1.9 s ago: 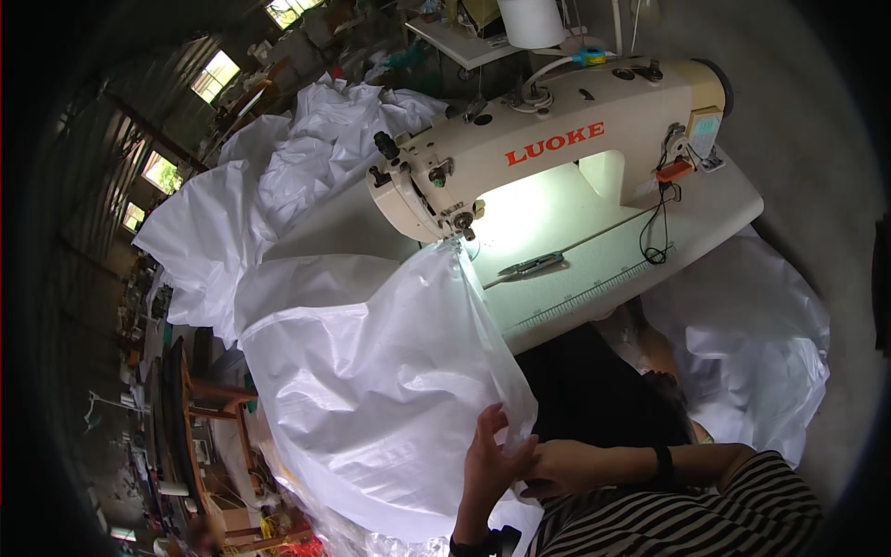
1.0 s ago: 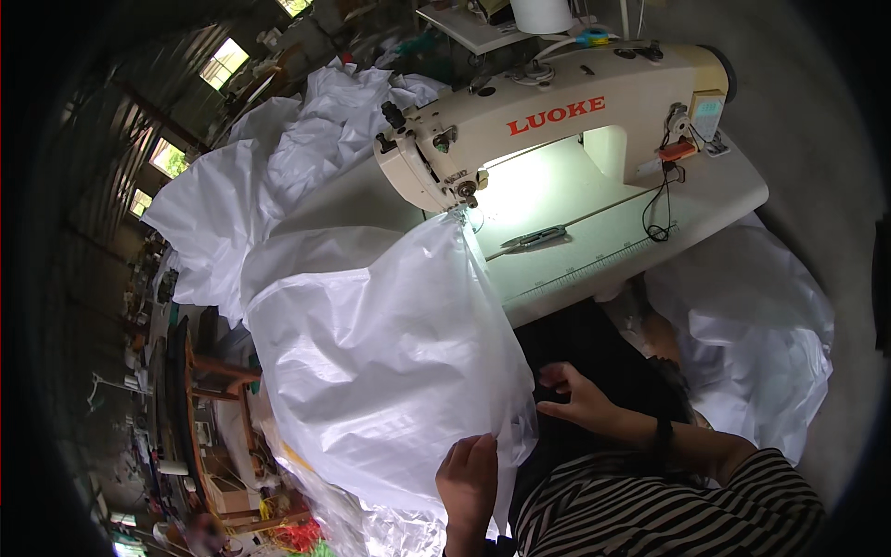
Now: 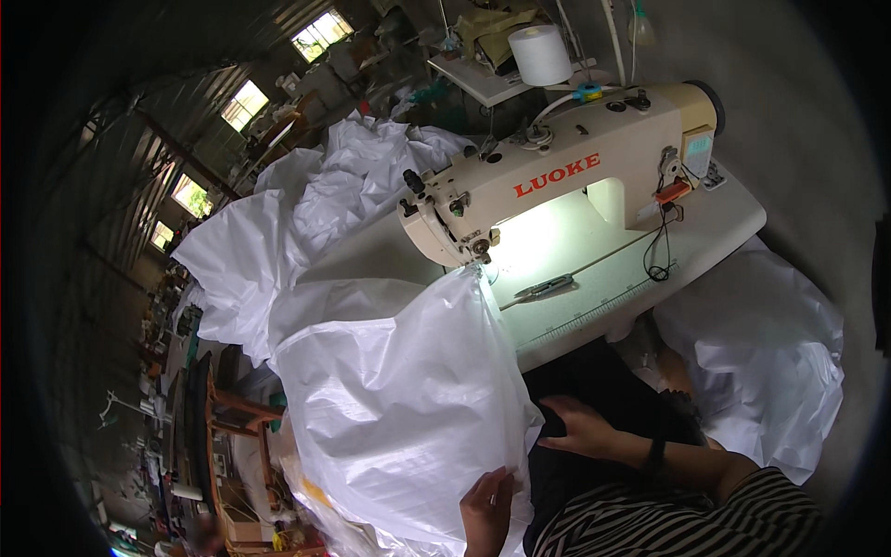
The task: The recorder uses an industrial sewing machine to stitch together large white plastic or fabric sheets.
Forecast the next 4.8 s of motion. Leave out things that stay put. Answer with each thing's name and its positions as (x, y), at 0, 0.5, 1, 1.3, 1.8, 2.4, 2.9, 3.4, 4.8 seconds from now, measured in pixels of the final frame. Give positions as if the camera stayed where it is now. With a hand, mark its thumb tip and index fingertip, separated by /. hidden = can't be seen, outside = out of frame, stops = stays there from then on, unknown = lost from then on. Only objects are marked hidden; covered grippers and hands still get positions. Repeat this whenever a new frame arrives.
large white woven plastic sheet: (404, 411) (407, 408) (400, 407) (404, 399) (403, 393) (386, 392) (386, 387) (359, 365) (397, 396)
left hand: (509, 478)/(510, 470) (521, 480)/(523, 479) (547, 473)/(547, 472) (551, 469)/(554, 464) (501, 339)/(496, 313) (456, 308)/(451, 290) (461, 282)/(448, 280) (406, 269)/(399, 264) (453, 486)/(440, 478)
right hand: (542, 429)/(544, 417) (541, 516)/(547, 505) (539, 391)/(525, 390) (529, 379)/(526, 345) (539, 379)/(527, 351) (532, 383)/(519, 357) (538, 378)/(524, 350) (487, 347)/(476, 324) (516, 472)/(518, 462)

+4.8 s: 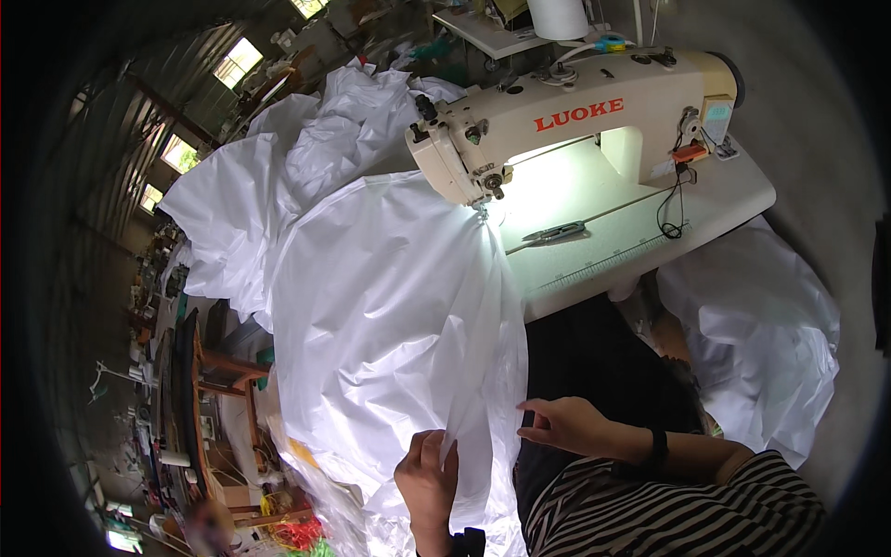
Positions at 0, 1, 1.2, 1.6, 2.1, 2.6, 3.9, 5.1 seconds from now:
large white woven plastic sheet: (397, 341) (404, 341) (396, 352) (404, 342) (400, 333) (391, 314) (407, 322) (411, 319)
left hand: (455, 444)/(442, 435) (466, 467)/(465, 455) (483, 477)/(484, 465) (520, 467)/(527, 459) (564, 465)/(562, 459) (531, 397)/(531, 389) (466, 401)/(459, 394) (533, 398)/(524, 379)
right hand: (520, 431)/(521, 420) (517, 424)/(529, 414) (549, 483)/(546, 476) (549, 507)/(548, 496) (512, 297)/(519, 274) (527, 310)/(513, 274) (572, 383)/(567, 390) (557, 407)/(564, 396)

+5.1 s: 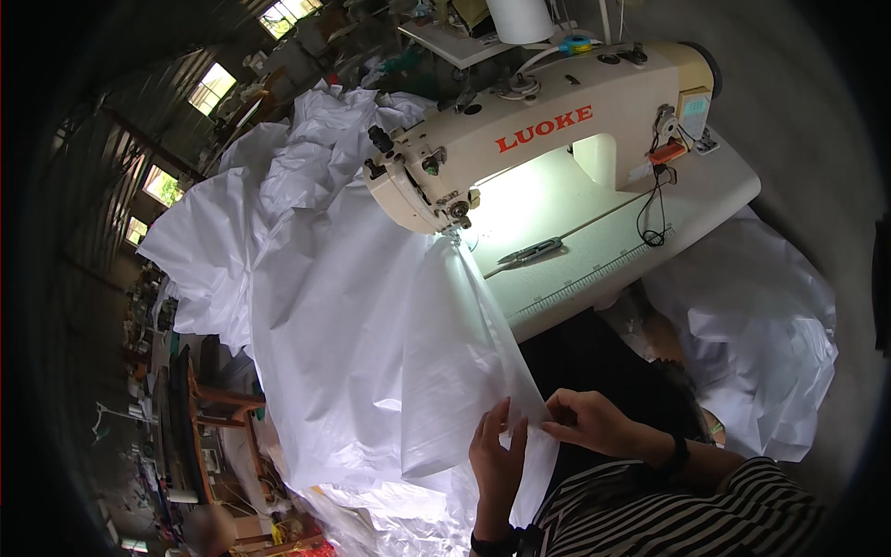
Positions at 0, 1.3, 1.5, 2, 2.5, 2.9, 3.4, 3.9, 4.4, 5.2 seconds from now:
large white woven plastic sheet: (390, 355) (384, 350) (386, 345) (370, 343) (373, 337) (358, 328) (365, 328) (362, 326) (367, 341) (345, 342)
left hand: (520, 422)/(510, 404) (477, 465)/(476, 463) (467, 473)/(461, 466) (408, 472)/(377, 470) (407, 456)/(377, 448) (373, 398)/(353, 383) (390, 374)/(372, 365) (480, 404)/(460, 377) (387, 427)/(380, 416) (456, 459)/(445, 443)
right hand: (544, 430)/(552, 417) (544, 369)/(521, 338) (548, 368)/(527, 337) (503, 316)/(492, 293) (515, 349)/(504, 317) (487, 307)/(474, 277) (485, 286)/(476, 263) (488, 291)/(476, 266) (488, 296)/(475, 269) (508, 364)/(509, 364)

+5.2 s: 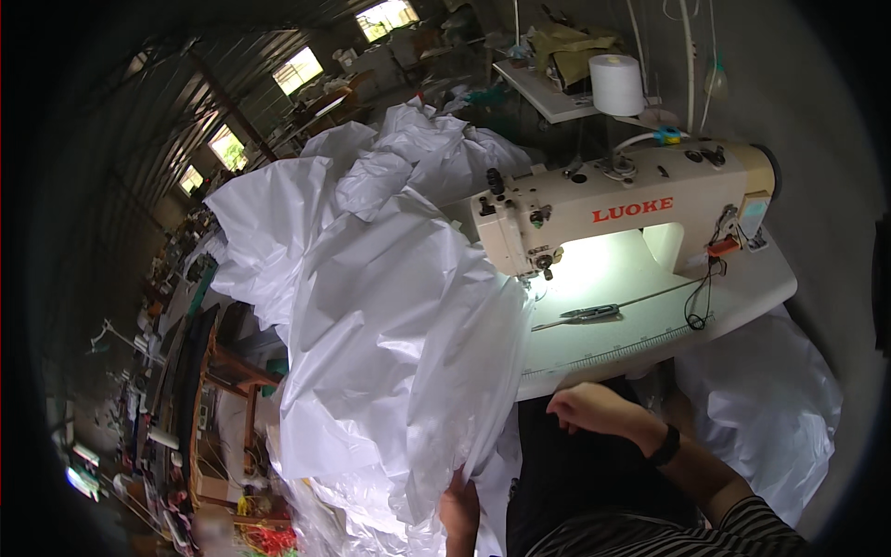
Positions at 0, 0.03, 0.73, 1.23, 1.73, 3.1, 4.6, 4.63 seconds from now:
large white woven plastic sheet: (401, 348) (401, 345) (360, 315) (399, 340) (415, 360) (411, 388) (415, 371) (408, 374)
left hand: (472, 483)/(467, 466) (469, 483)/(463, 467) (424, 456)/(427, 426) (445, 478)/(444, 454) (400, 493)/(398, 497) outside (377, 401)/(347, 364) (364, 400)/(330, 364)
right hand: (550, 407)/(549, 408) (544, 418)/(542, 413) (432, 414)/(422, 408) (511, 457)/(505, 450) (557, 485)/(556, 477) (540, 496)/(538, 496) (574, 456)/(570, 458) (570, 456)/(567, 457)

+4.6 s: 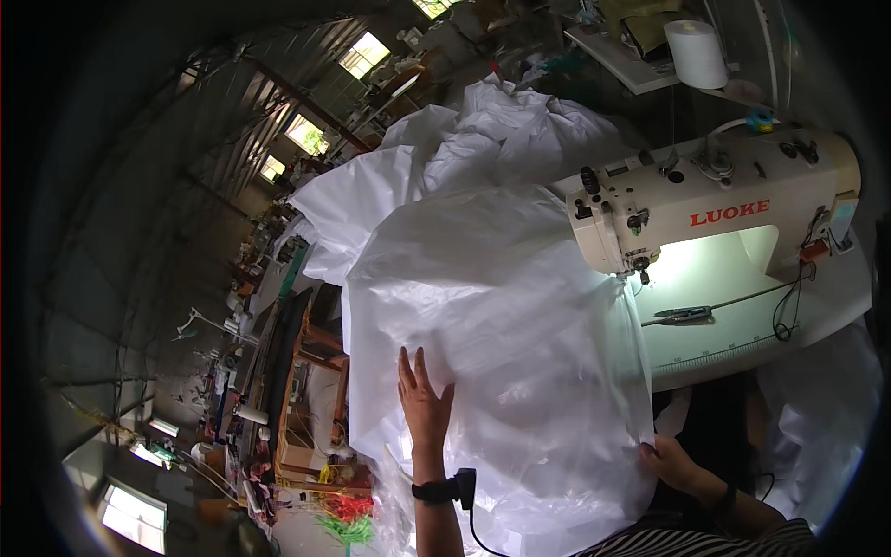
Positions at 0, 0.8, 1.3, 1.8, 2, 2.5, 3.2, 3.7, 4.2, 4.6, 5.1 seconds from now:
large white woven plastic sheet: (497, 362) (501, 348) (487, 366) (513, 348) (514, 348) (529, 355) (532, 376) (525, 368) (520, 366) stops
left hand: (453, 386)/(422, 353) (443, 396)/(438, 376) (413, 421)/(395, 397) (409, 379)/(401, 352) (383, 368)/(385, 353) (552, 530)/(567, 519) (531, 390)/(517, 356) (638, 338)/(638, 308) (630, 346)/(633, 314) (636, 342)/(638, 313) (632, 330)/(637, 305)
right hand: (642, 451)/(639, 452) (659, 429)/(668, 417) (636, 443)/(631, 419) (638, 414)/(653, 411) (644, 415)/(650, 424) (643, 422)/(651, 421) (668, 439)/(662, 455) (661, 441)/(652, 450) (663, 392)/(667, 385) (644, 388)/(651, 365) (650, 334)/(664, 335)

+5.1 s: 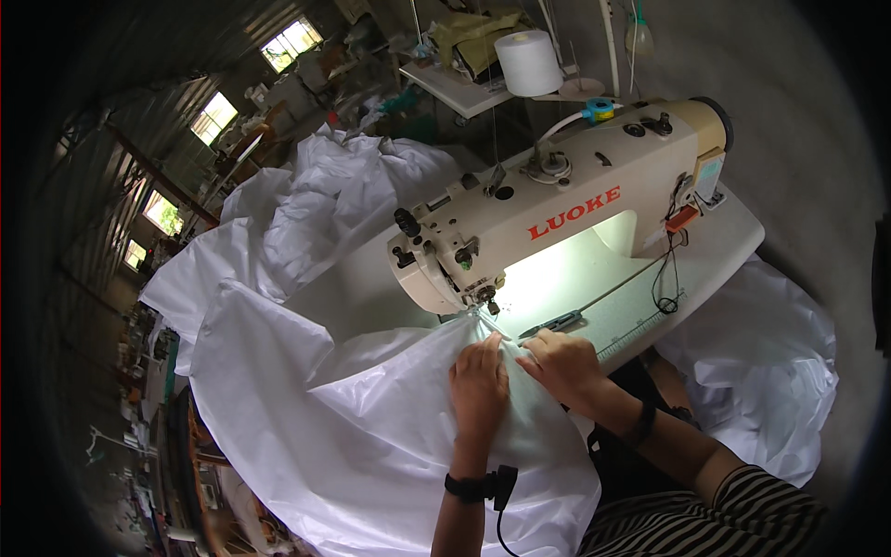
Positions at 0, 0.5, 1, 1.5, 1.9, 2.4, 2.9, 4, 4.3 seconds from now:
left hand: (501, 364)/(497, 339) (487, 356)/(487, 333) (489, 366)/(492, 341) (487, 365)/(487, 337) (484, 365)/(490, 341) (480, 366)/(484, 344) (469, 351)/(475, 332) (526, 524)/(524, 522) (473, 539)/(469, 536)
right hand: (521, 362)/(537, 357) (507, 352)/(506, 346) (505, 348)/(513, 342) (502, 353)/(503, 342) (507, 342)/(497, 332) (497, 362)/(490, 342) (504, 371)/(492, 347) (564, 501)/(565, 491) (558, 495)/(564, 482)

